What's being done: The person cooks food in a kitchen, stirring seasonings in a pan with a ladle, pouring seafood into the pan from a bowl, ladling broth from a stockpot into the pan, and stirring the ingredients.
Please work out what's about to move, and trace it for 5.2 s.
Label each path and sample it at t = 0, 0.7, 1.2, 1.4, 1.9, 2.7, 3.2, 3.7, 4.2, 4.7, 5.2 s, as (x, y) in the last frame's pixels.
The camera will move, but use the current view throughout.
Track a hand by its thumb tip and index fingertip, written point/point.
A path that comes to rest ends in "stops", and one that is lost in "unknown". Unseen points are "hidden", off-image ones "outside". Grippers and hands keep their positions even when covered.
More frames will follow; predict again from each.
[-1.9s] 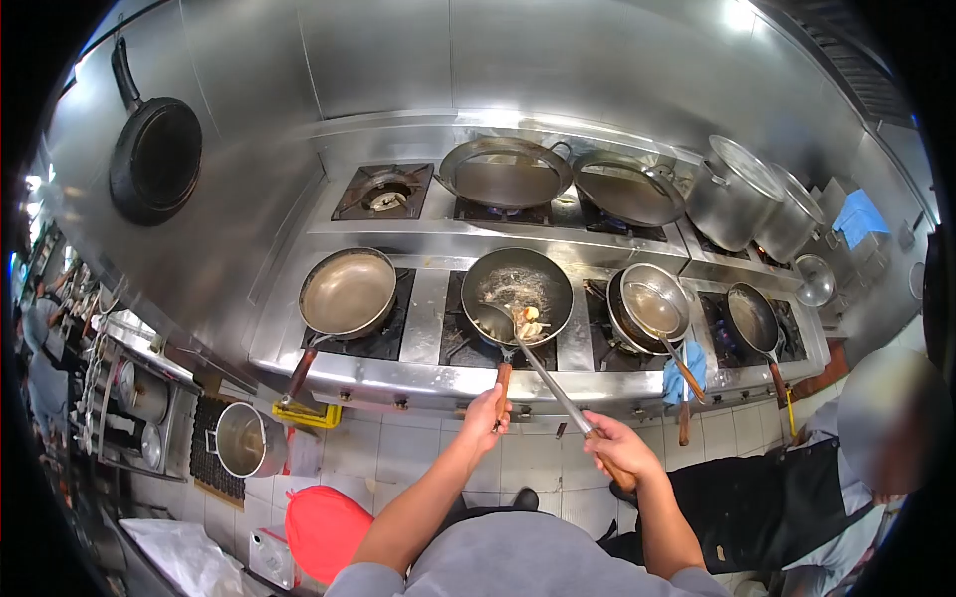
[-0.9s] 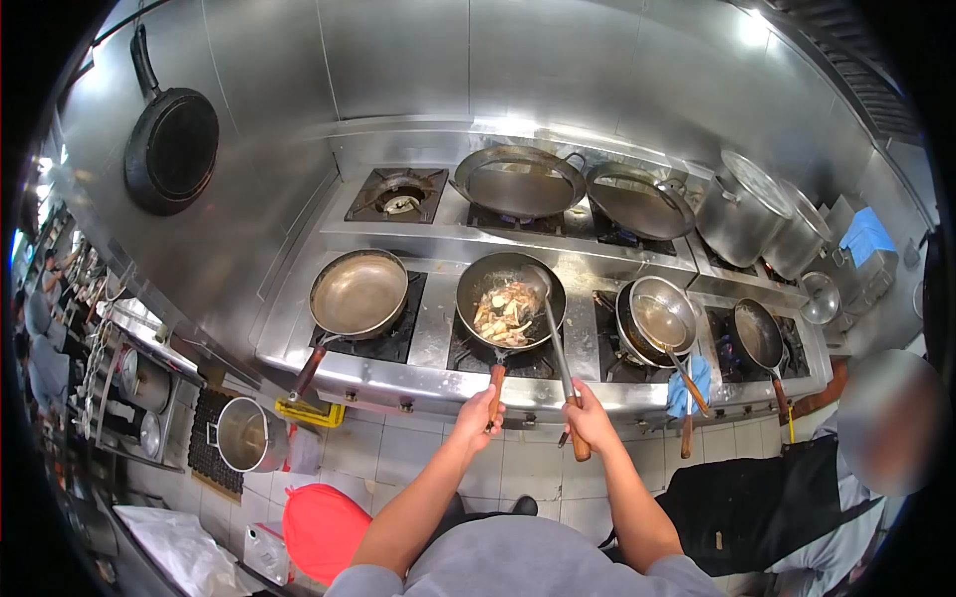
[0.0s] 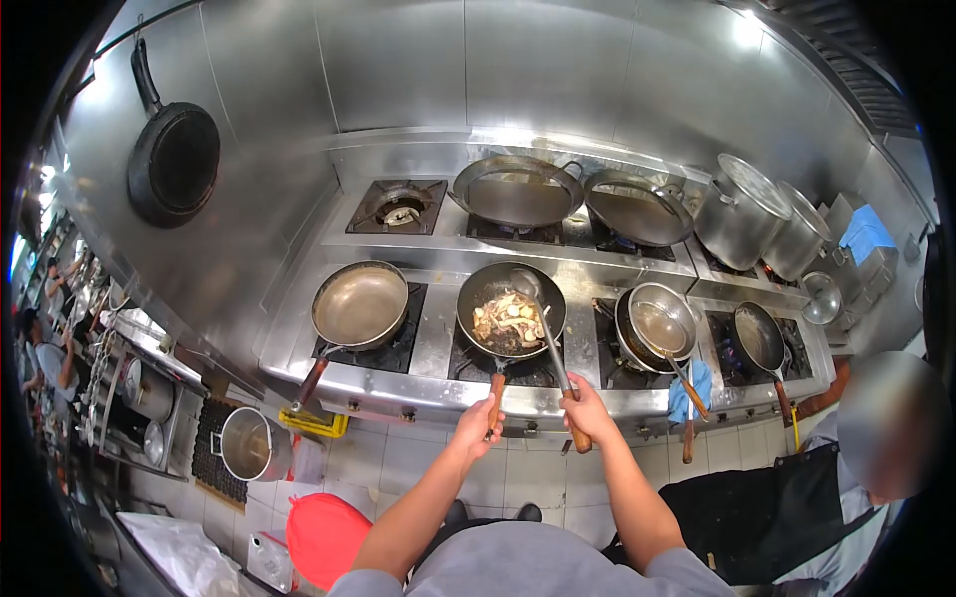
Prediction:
dark frying pan with wooden handle: (511, 310) (512, 309) (510, 310) (509, 310) (514, 311) (520, 313) (514, 308) (512, 305) (516, 305) (525, 310) (563, 291)
long steel ladle with wooden handle: (556, 358) (562, 383) (554, 373) (538, 382) (554, 385) (572, 367) (561, 374) (555, 387) (557, 388) (589, 392) (774, 258)
left hand: (491, 391)/(498, 399) (493, 392)/(499, 400) (491, 392)/(497, 400) (490, 392)/(496, 400) (491, 391)/(497, 400) (502, 392)/(510, 399) (500, 392)/(509, 400) (498, 391)/(508, 395) (506, 383)/(511, 391) (506, 395)/(502, 395) (525, 411)/(524, 398)
right hand: (563, 401)/(570, 372) (569, 435)/(575, 404) (559, 422)/(569, 391) (561, 443)/(562, 410) (571, 449)/(576, 414) (581, 424)/(584, 392) (597, 425)/(591, 392) (587, 449)/(584, 417) (579, 455)/(586, 429) (606, 445)/(600, 438) (764, 307)/(761, 302)

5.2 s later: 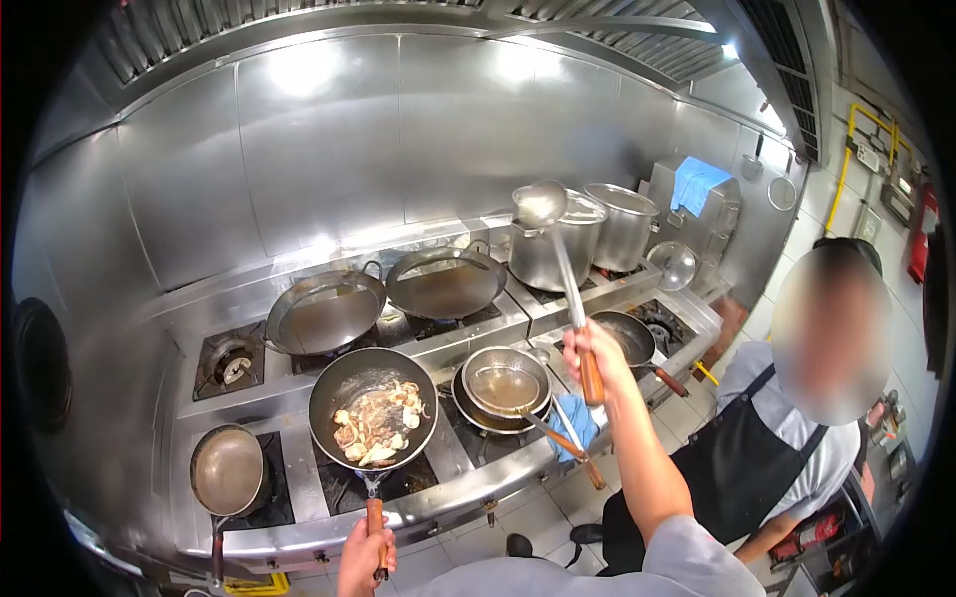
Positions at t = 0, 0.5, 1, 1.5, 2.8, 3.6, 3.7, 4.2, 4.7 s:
dark frying pan with wooden handle: (373, 409) (491, 308) (552, 264) (567, 251) (579, 250) stops
long steel ladle with wooden handle: (569, 284) (573, 224) (591, 216) (608, 207) (621, 256) (613, 199) (615, 196) (635, 244) (620, 248)
left hand: (389, 530)/(385, 517) (494, 421)/(489, 414) (552, 332)/(548, 336) (569, 304)/(568, 305) (580, 299)/(579, 301) stops
right hand: (577, 337)/(574, 332) (579, 243)/(578, 242) (592, 234)/(591, 231) (602, 196)/(605, 204) (633, 302)/(630, 276) (615, 186)/(615, 193) (618, 184)/(618, 190) (654, 243)/(648, 254) (629, 286)/(626, 268)

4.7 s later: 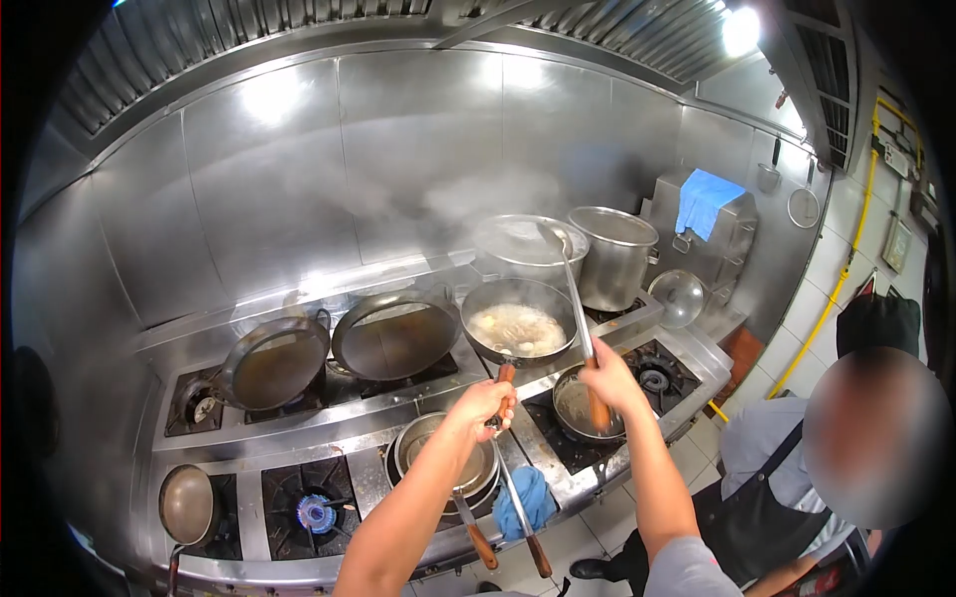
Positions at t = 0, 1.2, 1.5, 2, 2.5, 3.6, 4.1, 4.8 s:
dark frying pan with wooden handle: (518, 321) (520, 324) (476, 361) (336, 466) (294, 504) stops
long steel ladle with wooden handle: (578, 313) (583, 322) (525, 443) (385, 552) (352, 568) (325, 575) (338, 542) (290, 596)
left hand: (514, 387)/(513, 387) (512, 397)/(510, 398) (450, 455)/(452, 454) (316, 579)/(319, 571) outside/(294, 592) (287, 581)/(299, 583) (285, 595)/(294, 595) (285, 594)/(295, 595)
right hand: (584, 368)/(588, 339) (609, 317)/(601, 336) (566, 494)/(549, 466) outside outside outside/(353, 589) (380, 582)/(370, 552) outside

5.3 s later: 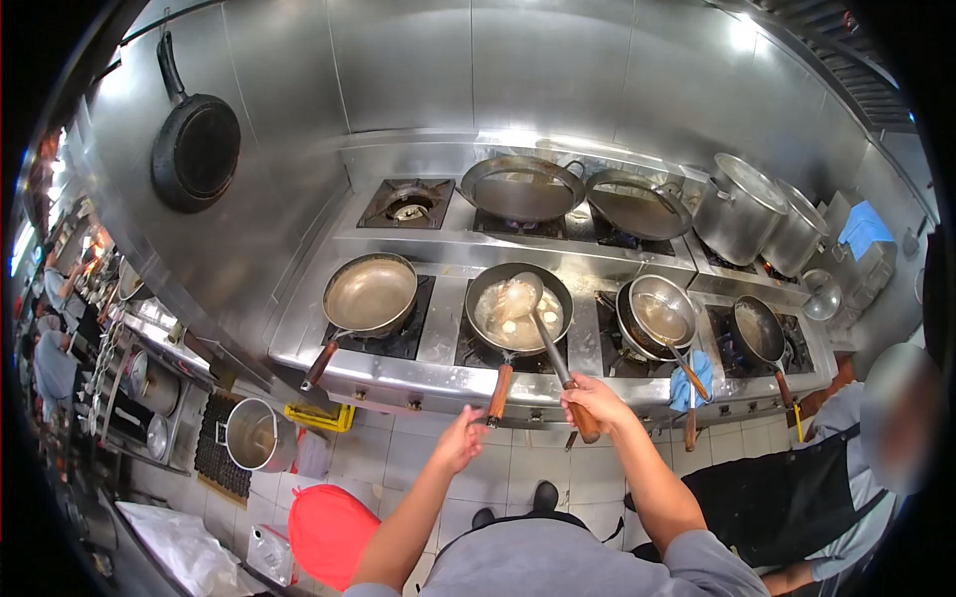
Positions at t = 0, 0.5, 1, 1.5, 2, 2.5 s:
long steel ladle with wooden handle: (551, 351) (571, 343) (548, 371) (582, 363) (570, 376) (585, 367)
left hand: (466, 406)/(482, 411) (398, 537)/(397, 540) (406, 531)/(406, 531) (402, 530)/(403, 532) (406, 531)/(407, 534) (445, 490)/(441, 493)
right hand: (563, 392)/(560, 379) (585, 397)/(591, 361) (572, 405)/(567, 392) (593, 425)/(595, 391) (582, 438)/(586, 424) (606, 433)/(613, 436)

